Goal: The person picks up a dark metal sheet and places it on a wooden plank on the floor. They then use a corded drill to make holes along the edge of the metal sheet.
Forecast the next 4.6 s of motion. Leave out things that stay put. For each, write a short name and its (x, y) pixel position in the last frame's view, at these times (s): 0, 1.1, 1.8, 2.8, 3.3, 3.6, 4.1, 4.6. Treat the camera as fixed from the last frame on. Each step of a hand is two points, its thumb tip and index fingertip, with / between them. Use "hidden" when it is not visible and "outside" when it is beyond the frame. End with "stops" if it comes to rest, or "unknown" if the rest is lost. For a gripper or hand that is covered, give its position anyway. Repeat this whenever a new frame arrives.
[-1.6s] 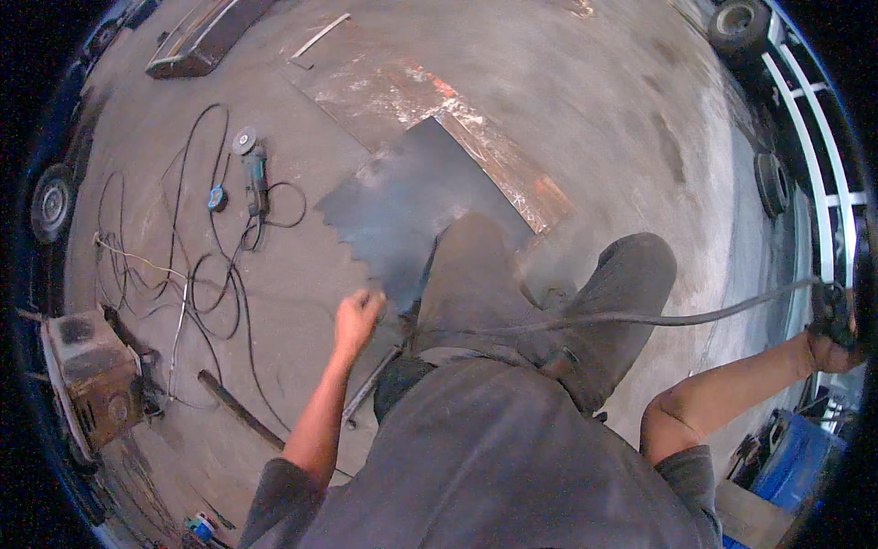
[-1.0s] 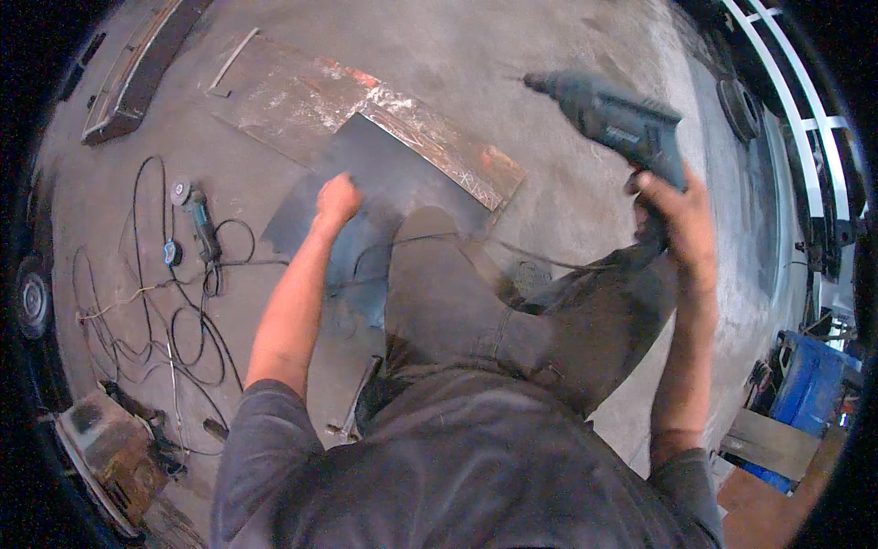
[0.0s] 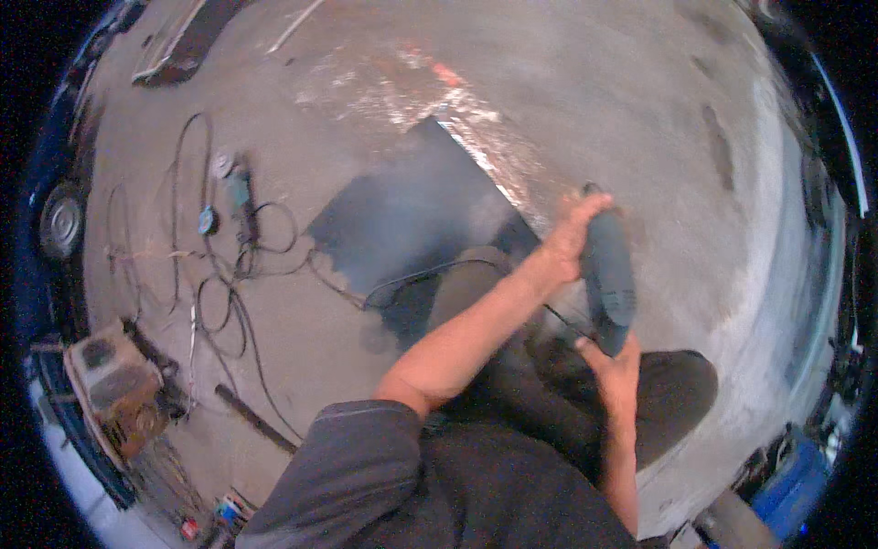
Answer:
blue-grey corded drill: (608, 272) (636, 287) (634, 256) (604, 291) (602, 290) (595, 290) stops
left hand: (601, 192)/(616, 209) (524, 204)/(505, 186) (502, 183)/(471, 136) (505, 184)/(482, 141) stops
right hand: (581, 343)/(601, 322) (606, 336)/(607, 323) (620, 301)/(617, 291) (600, 335)/(602, 334) (598, 333)/(599, 331) (595, 331)/(600, 329) (598, 328)/(608, 322) (595, 329)/(606, 321)

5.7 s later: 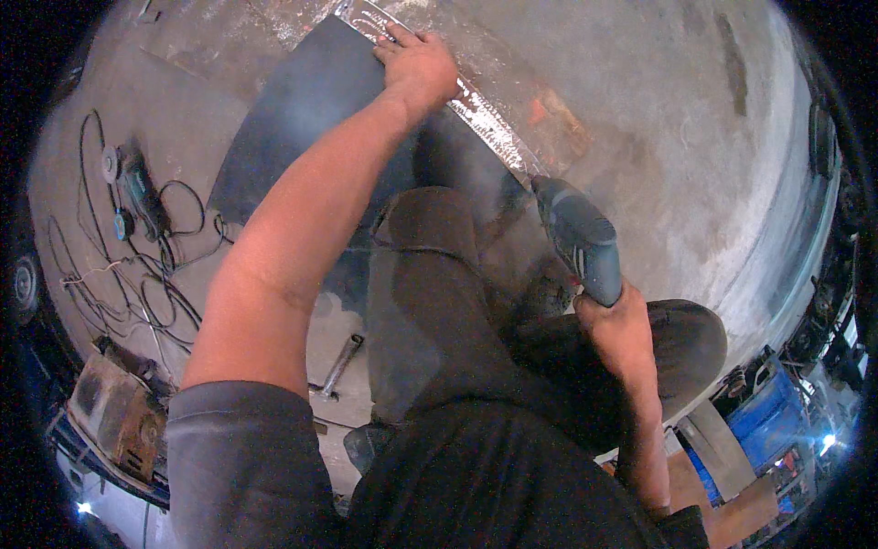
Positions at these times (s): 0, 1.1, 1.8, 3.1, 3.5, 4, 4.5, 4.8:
blue-grey corded drill: (579, 235) (578, 200) (576, 184) (558, 179) (552, 178) stops
right hand: (588, 297)/(594, 289) (584, 278)/(587, 267) (584, 257)/(585, 247) (584, 252)/(584, 230) (572, 248)/(585, 227) (571, 250)/(585, 230) (565, 253)/(579, 237) (563, 252)/(572, 240)

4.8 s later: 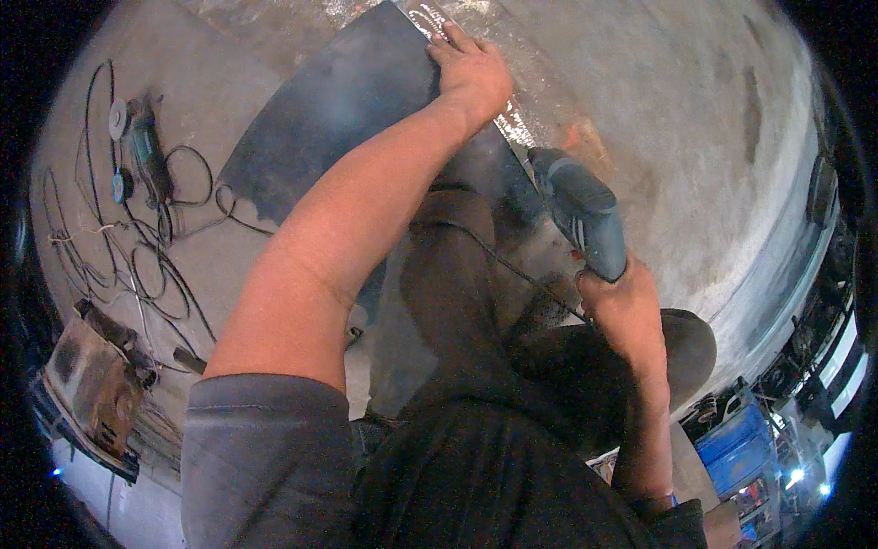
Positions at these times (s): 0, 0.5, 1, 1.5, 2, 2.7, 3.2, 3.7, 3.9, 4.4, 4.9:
blue-grey corded drill: (582, 206) (581, 205) (595, 214) (695, 239) (653, 189) (595, 146) (585, 134) (578, 136) (553, 148) (550, 159) (549, 157)
left hand: (493, 70)/(475, 36) (497, 78)/(473, 33) (498, 72)/(481, 38) (488, 70)/(473, 37) (483, 74)/(472, 41) (445, 34)/(432, 2) (445, 36)/(433, 5) (454, 52)/(432, 5) (454, 51)/(432, 5) (447, 43)/(434, 10) (455, 61)/(441, 12)
right hand: (586, 277)/(592, 265) (588, 274)/(591, 258) (601, 283)/(603, 270) (679, 333)/(672, 308) (659, 270)/(650, 257) (625, 220)/(621, 206) (618, 201)/(614, 190) (611, 205)/(614, 185) (589, 213)/(598, 188) (588, 223)/(603, 189) (585, 221)/(600, 189)

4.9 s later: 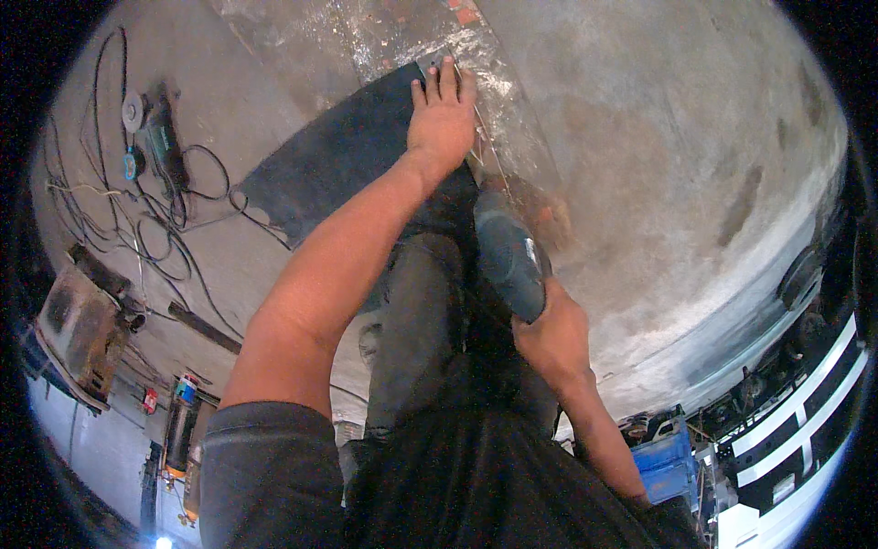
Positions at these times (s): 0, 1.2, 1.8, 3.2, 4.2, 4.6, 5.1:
blue-grey corded drill: (510, 254) (516, 251) (510, 253) (538, 232) (519, 198) (507, 203) (489, 200)
left hand: (465, 119)/(465, 70) (465, 124)/(471, 81) (466, 112)/(470, 83) (441, 69)/(454, 52) (440, 67)/(428, 45) (441, 65)/(431, 44) (446, 72)/(430, 46)
right hand: (519, 312)/(540, 289) (529, 305)/(547, 288) (527, 312)/(543, 291) (543, 301)/(560, 276) (531, 268)/(546, 242) (517, 267)/(539, 244) (508, 262)/(530, 235)

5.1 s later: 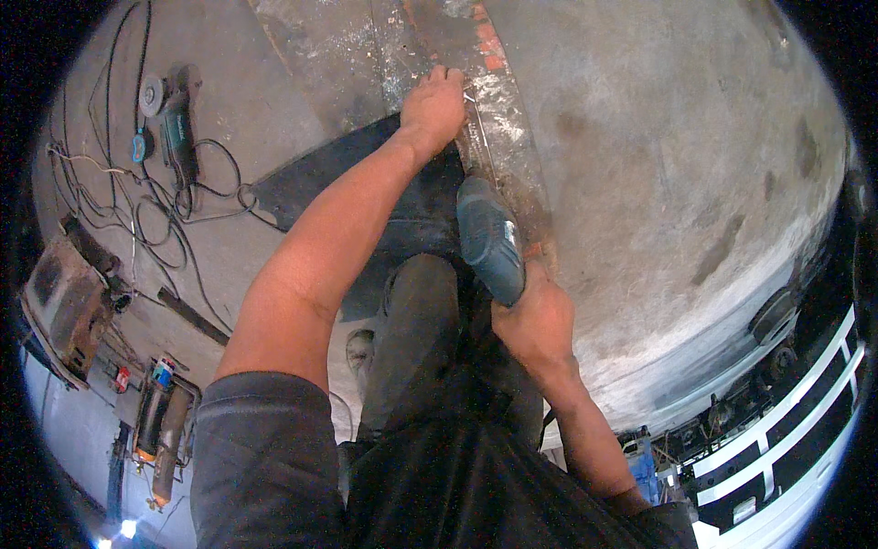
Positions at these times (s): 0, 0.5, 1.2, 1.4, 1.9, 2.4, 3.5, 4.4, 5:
blue-grey corded drill: (491, 240) (491, 234) (497, 234) (497, 238) (493, 233) (494, 235) (542, 182) (527, 165) (504, 150)
left hand: (464, 109)/(453, 81) (462, 108)/(452, 82) (457, 105)/(452, 84) (460, 110)/(450, 82) (459, 107)/(449, 78) (457, 102)/(452, 80) (463, 170)/(464, 126) (464, 170)/(467, 127) (472, 164)/(471, 132)
right hand: (502, 296)/(523, 274) (499, 294)/(523, 273) (500, 296)/(523, 271) (503, 297)/(526, 262) (500, 295)/(522, 273) (502, 293)/(522, 271) (547, 250)/(546, 234) (535, 232)/(535, 217) (531, 208)/(542, 188)

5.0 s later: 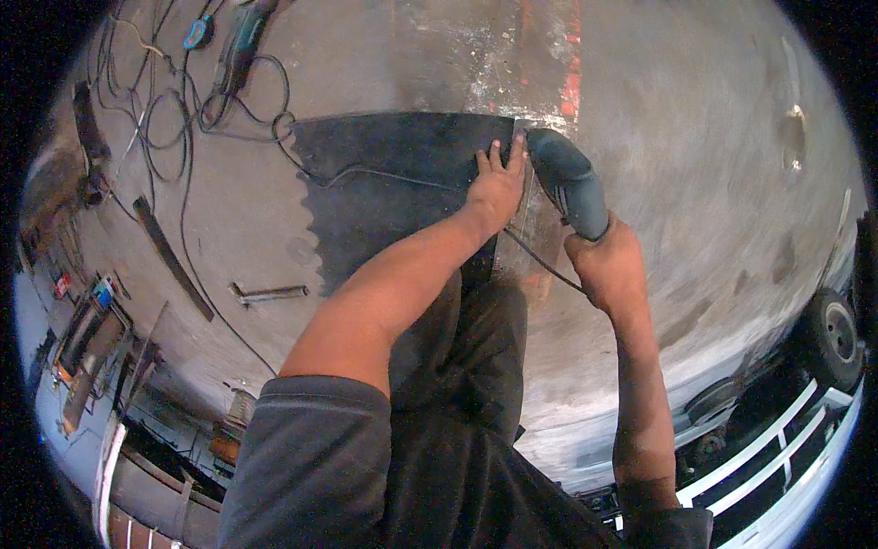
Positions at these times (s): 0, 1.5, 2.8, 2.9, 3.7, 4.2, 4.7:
blue-grey corded drill: (568, 181) (568, 176) (574, 177) (569, 176) (618, 341) (342, 393) (153, 360)
left hand: (510, 185)/(518, 157) (513, 189)/(523, 156) (512, 184)/(521, 156) (512, 184)/(523, 155) (524, 214)/(529, 171) (294, 377)/(330, 348) (150, 371)/(131, 337)
right hand: (577, 235)/(585, 223) (574, 234)/(576, 223) (579, 232)/(583, 221) (577, 233)/(585, 223) (576, 406)/(580, 355) (360, 437)/(370, 403) (464, 427)/(476, 404)

